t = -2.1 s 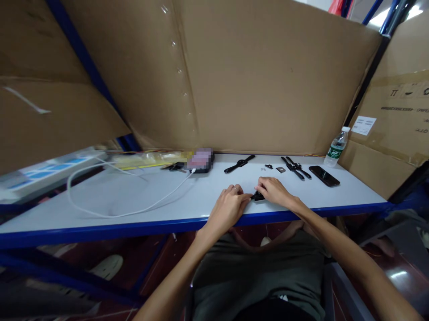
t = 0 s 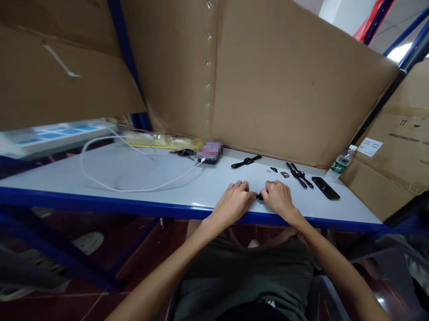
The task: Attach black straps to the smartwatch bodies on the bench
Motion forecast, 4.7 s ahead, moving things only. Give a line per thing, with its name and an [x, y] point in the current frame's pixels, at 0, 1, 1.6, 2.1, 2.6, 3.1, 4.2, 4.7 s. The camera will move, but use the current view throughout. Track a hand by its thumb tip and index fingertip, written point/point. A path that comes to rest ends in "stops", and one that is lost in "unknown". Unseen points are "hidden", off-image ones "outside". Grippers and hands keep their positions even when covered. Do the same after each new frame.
right hand: [267, 189]/[266, 192] [266, 187]/[266, 191] [268, 190]/[267, 193] [267, 191]/[267, 193] [263, 190]/[264, 190] [260, 189]/[262, 191] [272, 203]/[264, 196] [273, 202]/[267, 198]

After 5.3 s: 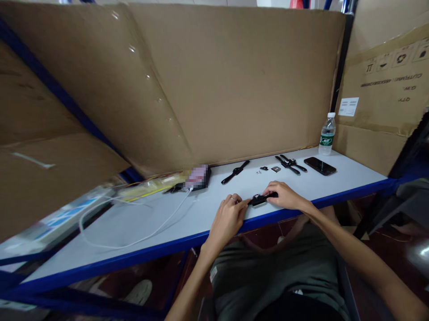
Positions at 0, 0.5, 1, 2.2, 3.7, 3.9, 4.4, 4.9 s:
right hand: [269, 199]/[263, 198] [269, 200]/[258, 196] [267, 200]/[257, 195] [270, 195]/[263, 197] [271, 198]/[253, 190] [271, 199]/[256, 197] [270, 200]/[259, 200] [269, 200]/[258, 200]

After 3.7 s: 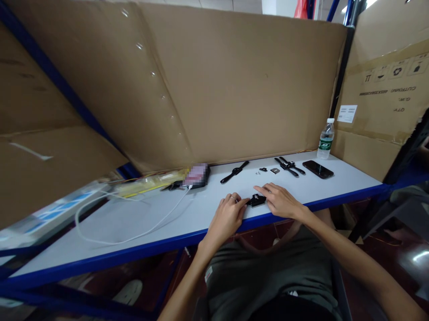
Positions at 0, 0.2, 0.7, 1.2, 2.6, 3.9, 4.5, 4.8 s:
black smartwatch with straps: [257, 200] [256, 200] [255, 200] [255, 201] [258, 201] [256, 202] [254, 200] [278, 189]
right hand: [270, 199]/[252, 190] [269, 199]/[254, 197] [269, 200]/[258, 200] [268, 201]/[257, 200] [255, 201]/[256, 198] [261, 169]/[263, 169] [272, 203]/[272, 202] [294, 194]/[294, 194]

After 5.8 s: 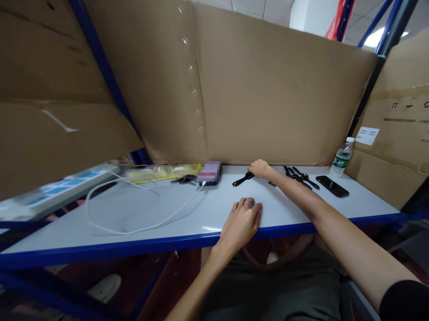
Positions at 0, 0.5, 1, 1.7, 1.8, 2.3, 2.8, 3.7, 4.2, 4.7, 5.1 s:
black smartwatch with straps: [249, 176] [257, 193] [273, 202] [273, 204] [272, 203] [274, 206] stops
small square silver watch plate: [275, 182] [275, 182] [275, 182] [274, 182] [272, 190] [274, 200] [273, 204] [273, 204] [273, 204] [273, 204] hidden
small black watch component: [268, 176] [268, 176] [268, 176] [268, 176] [268, 176] [268, 176] [268, 176] [268, 176] [267, 177] [272, 173] [271, 201]
left hand: [258, 212]/[261, 208] [257, 209]/[260, 197] [259, 210]/[264, 199] [251, 210]/[260, 203] [251, 210]/[259, 203] [249, 210]/[260, 203] [248, 209]/[257, 202] [252, 209]/[256, 203] stops
right hand: [255, 172]/[253, 174] [270, 196]/[268, 195] [277, 191]/[283, 192] [273, 187]/[276, 184] [272, 191]/[276, 189] [272, 197]/[275, 198] [271, 200]/[276, 202] [269, 176]/[271, 176] [263, 179]/[269, 176] [272, 173]/[272, 172] [274, 199]/[270, 199]

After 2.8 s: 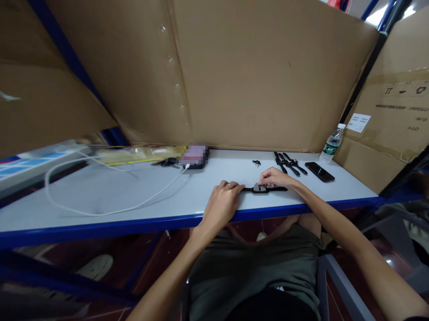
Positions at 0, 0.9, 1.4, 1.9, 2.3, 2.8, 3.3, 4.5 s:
small black watch component: [257, 161] [257, 161] [256, 162] [261, 157] [258, 185] stops
tiny silver screws: hidden hidden hidden [258, 168] [258, 168] [258, 168] hidden [260, 181]
right hand: [257, 184]/[262, 186] [258, 161]/[260, 161] [251, 164]/[258, 161] [261, 158]/[261, 157] [261, 183]/[257, 183] [261, 169]/[258, 170] [260, 173]/[259, 172] [259, 181]/[260, 182]

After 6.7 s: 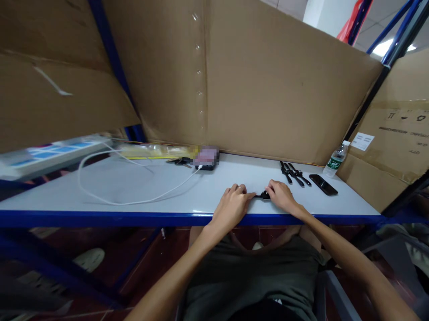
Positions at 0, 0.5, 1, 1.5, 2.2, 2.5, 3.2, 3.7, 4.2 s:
right hand: [267, 188]/[268, 192] [267, 186]/[268, 190] [267, 184]/[267, 186] [264, 189]/[268, 192] [265, 188]/[262, 189] [267, 187]/[260, 187] stops

